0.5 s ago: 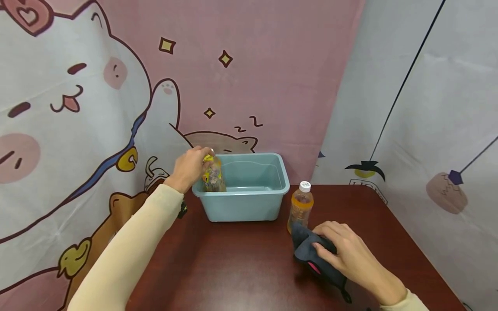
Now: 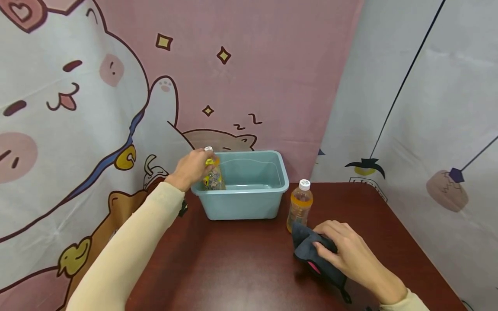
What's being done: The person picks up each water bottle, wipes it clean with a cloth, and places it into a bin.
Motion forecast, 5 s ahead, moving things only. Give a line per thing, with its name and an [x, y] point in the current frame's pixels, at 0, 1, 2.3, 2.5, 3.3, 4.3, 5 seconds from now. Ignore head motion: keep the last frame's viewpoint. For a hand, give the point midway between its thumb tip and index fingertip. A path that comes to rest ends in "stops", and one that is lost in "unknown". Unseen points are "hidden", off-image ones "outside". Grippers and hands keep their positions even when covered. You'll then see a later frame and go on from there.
white-capped bottle with orange drink: [300, 207] [300, 207] [299, 208] [299, 204] [290, 161] [264, 167] [272, 182]
left hand: [221, 164] [278, 171] [315, 189] [314, 185] [294, 134] [275, 146] [285, 169]

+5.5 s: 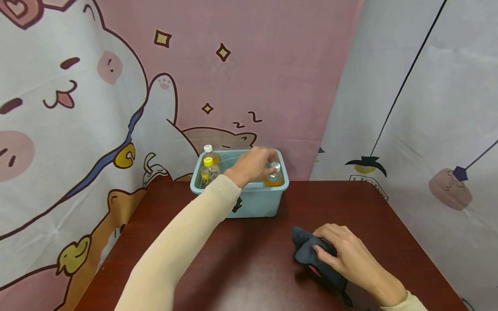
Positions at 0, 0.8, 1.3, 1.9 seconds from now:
dark gray cloth with pink patch: [317, 259] [319, 255] [331, 245] [354, 227]
left hand: [283, 167] [269, 164] [256, 187] [241, 210]
right hand: [319, 245] [323, 241] [336, 231] [355, 213]

